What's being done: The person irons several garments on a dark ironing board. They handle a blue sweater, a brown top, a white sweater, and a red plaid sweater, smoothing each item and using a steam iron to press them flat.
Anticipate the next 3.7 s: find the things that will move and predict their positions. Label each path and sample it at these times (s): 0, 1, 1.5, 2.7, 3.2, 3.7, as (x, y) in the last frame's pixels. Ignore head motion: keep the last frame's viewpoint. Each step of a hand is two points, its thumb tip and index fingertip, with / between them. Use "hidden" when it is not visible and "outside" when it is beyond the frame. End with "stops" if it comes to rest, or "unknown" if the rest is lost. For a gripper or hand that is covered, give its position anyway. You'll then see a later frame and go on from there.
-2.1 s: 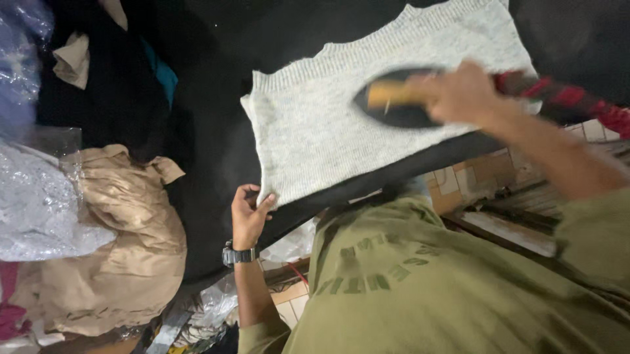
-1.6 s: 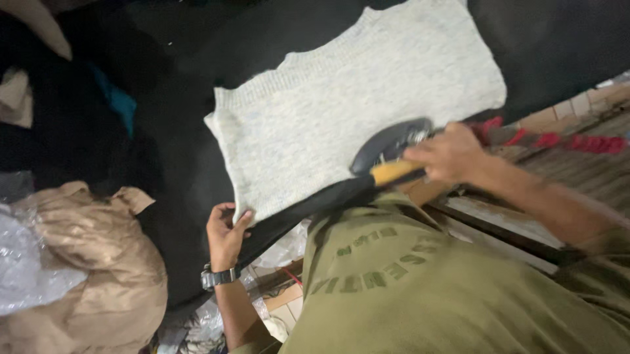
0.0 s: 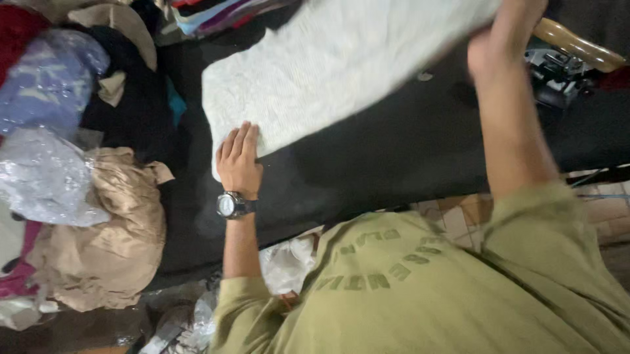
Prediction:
white knit sweater: (340, 69) (352, 123) (348, 122) (354, 128) (354, 127) (341, 129)
steam iron with wooden handle: (566, 67) (566, 67) (566, 67) (457, 36) (446, 39) (380, 64)
left hand: (253, 161)/(253, 132) (248, 98)/(247, 116) (245, 104)/(233, 115) (241, 108)/(229, 119) (243, 104)/(230, 110) (235, 99)/(222, 102)
right hand: outside (426, 47)/(459, 34) (443, 41)/(457, 17) (455, 23)/(470, 6) (446, 25)/(460, 10) (367, 56)/(364, 35)

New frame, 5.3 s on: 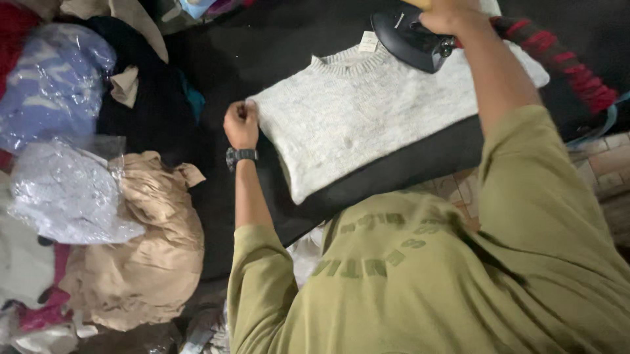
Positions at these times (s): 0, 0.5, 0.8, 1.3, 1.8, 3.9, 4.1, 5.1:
white knit sweater: (384, 113) (386, 108) (387, 105) (335, 127) (356, 105) (386, 104) (386, 104) outside
steam iron with wooden handle: hidden (343, 72) (294, 101) (256, 106) (300, 172) (520, 52) (578, 15) outside
left hand: (255, 93)/(249, 96) (255, 101)/(253, 102) (243, 107)/(245, 101) (308, 189)/(301, 190) (286, 219)/(284, 217) (301, 165)/(276, 153) (300, 175)/(271, 168) outside

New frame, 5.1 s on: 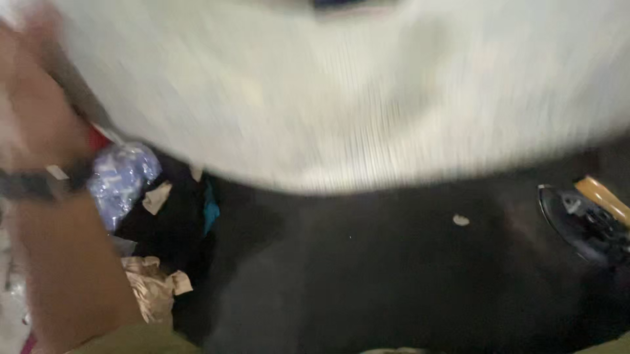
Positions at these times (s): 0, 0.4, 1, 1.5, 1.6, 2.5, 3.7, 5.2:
white knit sweater: (345, 93) outside hidden hidden hidden hidden hidden hidden
left hand: (89, 69)/(80, 55) outside (288, 327)/(267, 317) outside outside outside outside outside

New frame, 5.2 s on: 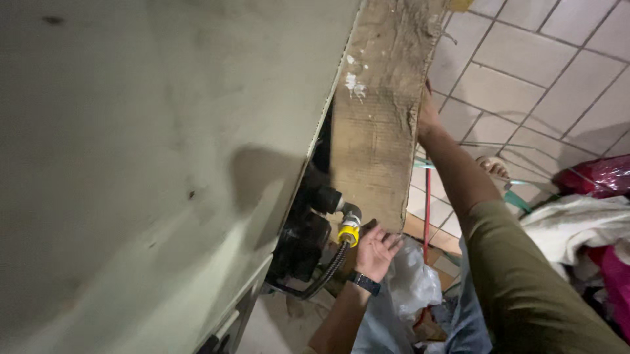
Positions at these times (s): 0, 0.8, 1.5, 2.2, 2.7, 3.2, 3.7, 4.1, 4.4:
red plaid sweater: (596, 177) (596, 177) (596, 177) outside outside outside outside outside outside
clear plastic bag: (596, 177) (596, 177) (596, 177) outside outside outside outside outside outside
left hand: (377, 221)/(382, 222) (371, 219)/(376, 221) (438, 264)/(434, 251) (577, 335)/(573, 309) (495, 325)/(491, 300) outside outside outside outside
right hand: (388, 109)/(387, 79) (388, 104)/(384, 83) (495, 200)/(506, 188) (622, 167)/(623, 186) outside outside outside outside outside

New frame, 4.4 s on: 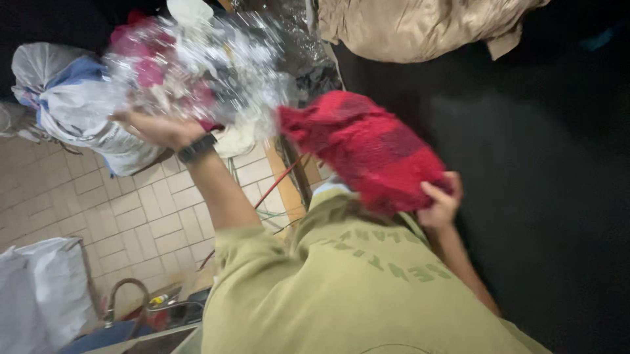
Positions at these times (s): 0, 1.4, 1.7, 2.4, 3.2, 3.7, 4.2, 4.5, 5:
red plaid sweater: (366, 152) (470, 204) (602, 190) (525, 202) (597, 254) (625, 211) outside (529, 241) (569, 294)
left hand: (117, 107)/(128, 91) (413, 116)/(428, 118) (524, 106)/(541, 79) (508, 238)/(522, 236) unknown
right hand: (425, 186)/(437, 179) (489, 208)/(507, 211) (623, 278)/outside (528, 330)/(551, 340) outside outside outside outside outside

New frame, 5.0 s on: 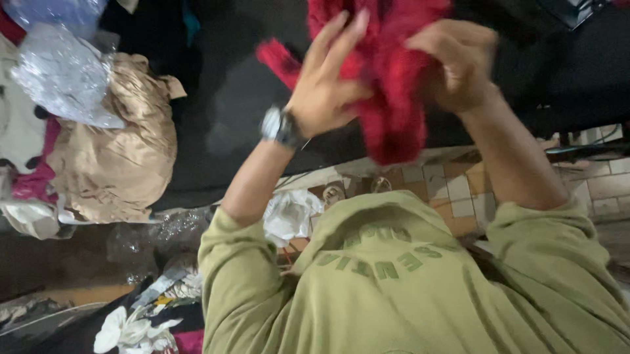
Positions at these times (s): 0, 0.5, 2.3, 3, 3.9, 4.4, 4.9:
red plaid sweater: (389, 64) (427, 101) (395, 80) (374, 57) (351, 50) (354, 38) (355, 42)
left hand: (350, 106)/(358, 91) (500, 33)/(500, 17) (260, 134)/(241, 131) outside/(402, 1) outside outside outside
right hand: (430, 59)/(429, 51) (490, 38)/(491, 26) (542, 76)/(568, 69) (498, 106)/(517, 89) (474, 48)/(485, 37) (416, 37)/(426, 19) (426, 110)/(426, 108)

